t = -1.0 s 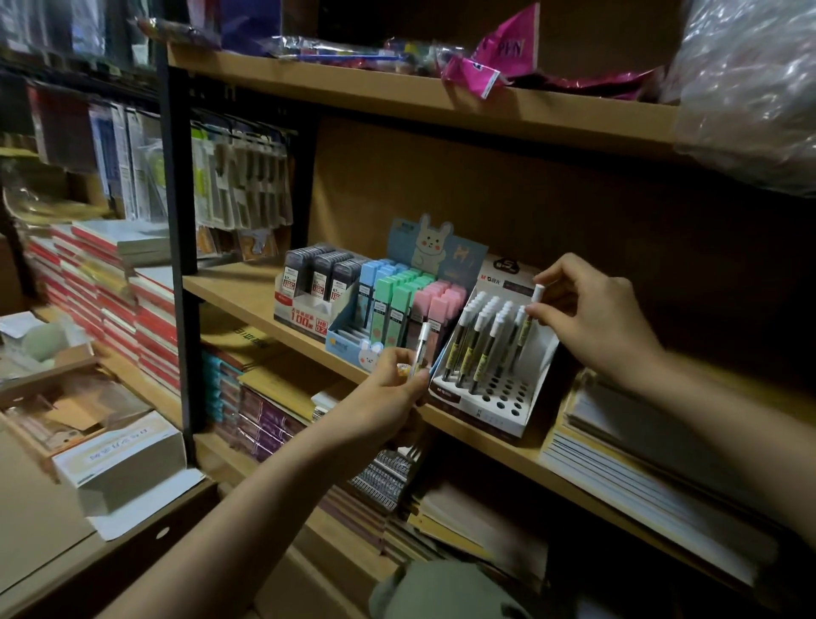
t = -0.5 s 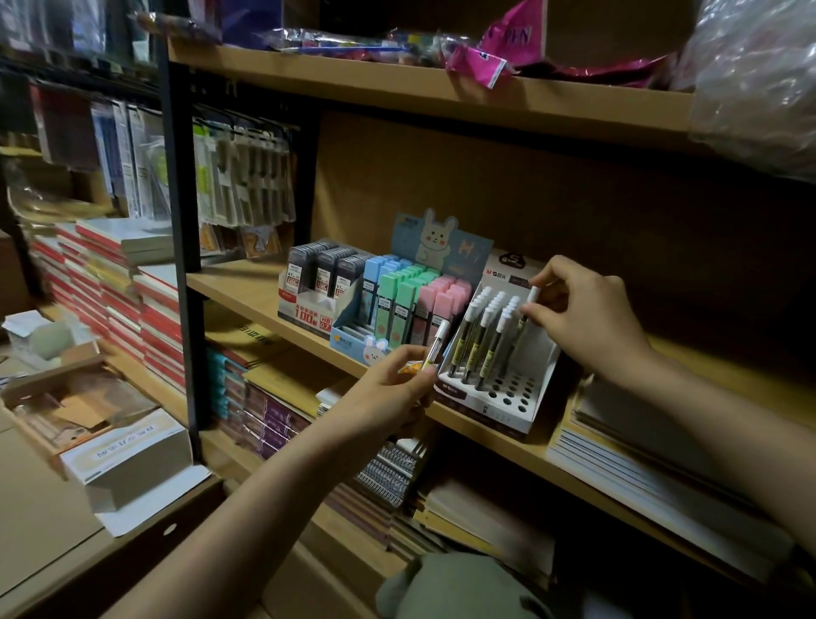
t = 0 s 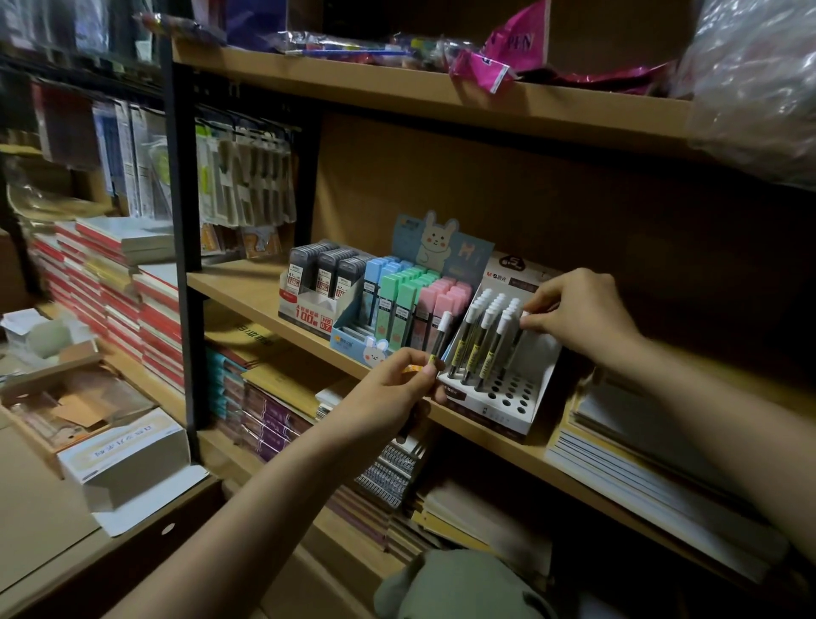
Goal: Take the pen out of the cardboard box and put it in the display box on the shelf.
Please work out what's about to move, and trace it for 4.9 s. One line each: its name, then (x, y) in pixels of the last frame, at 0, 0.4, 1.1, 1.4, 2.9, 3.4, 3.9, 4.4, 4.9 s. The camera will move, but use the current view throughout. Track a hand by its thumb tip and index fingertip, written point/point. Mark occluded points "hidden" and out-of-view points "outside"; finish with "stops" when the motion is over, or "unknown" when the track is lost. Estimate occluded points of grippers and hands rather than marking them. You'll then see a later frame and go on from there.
white-capped pen: (437, 342) (456, 344) (526, 326) (526, 331) hidden hidden hidden hidden hidden
left hand: (435, 365)/(448, 371) (451, 366)/(467, 366) (465, 434)/(471, 381) (461, 428)/(467, 378) (513, 366)/(515, 286) (389, 264)/(391, 229) (355, 272)/(357, 247) (419, 296)/(432, 270) (442, 289)/(446, 253)
right hand: (519, 315)/(522, 305) (478, 314)/(477, 285) (532, 304)/(537, 294) (535, 308)/(541, 303) (505, 321)/(497, 277) (465, 260)/(449, 229) (397, 278)/(399, 251) (440, 293)/(429, 259) (525, 302)/(499, 258)

